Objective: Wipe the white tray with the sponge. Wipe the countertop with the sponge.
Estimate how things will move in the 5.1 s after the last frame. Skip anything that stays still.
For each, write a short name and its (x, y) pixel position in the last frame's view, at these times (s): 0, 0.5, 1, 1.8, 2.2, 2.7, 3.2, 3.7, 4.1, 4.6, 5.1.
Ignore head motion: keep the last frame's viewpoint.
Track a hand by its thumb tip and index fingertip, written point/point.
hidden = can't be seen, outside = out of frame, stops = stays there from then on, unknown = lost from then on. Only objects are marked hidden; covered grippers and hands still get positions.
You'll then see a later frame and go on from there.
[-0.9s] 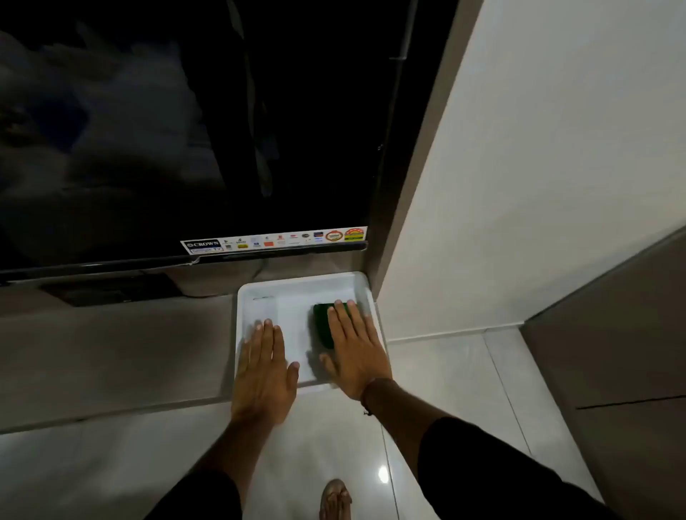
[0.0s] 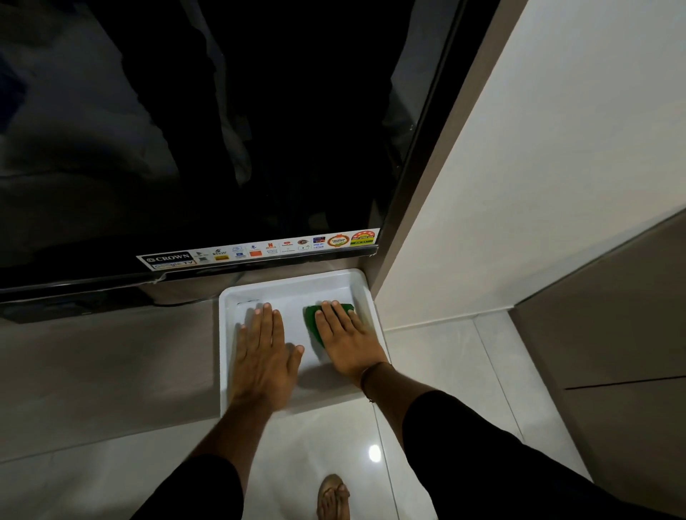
green sponge: (326, 323) (457, 316) outside outside outside outside outside outside outside outside outside
left hand: (297, 343)/(271, 310) (427, 345)/(389, 296) outside outside outside outside outside outside outside outside outside
right hand: (327, 337)/(321, 305) (471, 337)/(463, 296) outside outside outside outside outside outside outside outside outside

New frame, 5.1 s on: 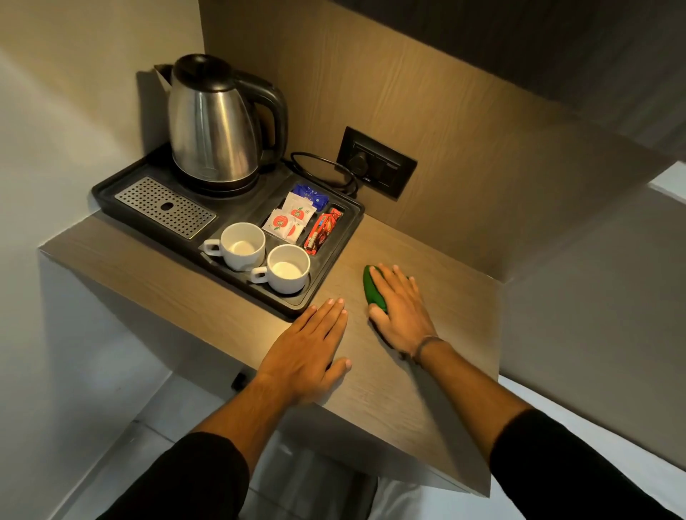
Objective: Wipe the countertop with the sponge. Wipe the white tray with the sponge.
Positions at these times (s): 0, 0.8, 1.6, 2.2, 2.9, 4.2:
green sponge: (381, 287) (437, 325) (422, 379) (401, 396) outside hidden
left hand: (351, 357)/(346, 307) (361, 350)/(357, 304) (358, 352)/(355, 306) (317, 393)/(310, 335) outside unknown
right hand: (371, 306)/(374, 267) (428, 339)/(437, 301) (405, 401)/(422, 351) (395, 427)/(398, 372) outside unknown

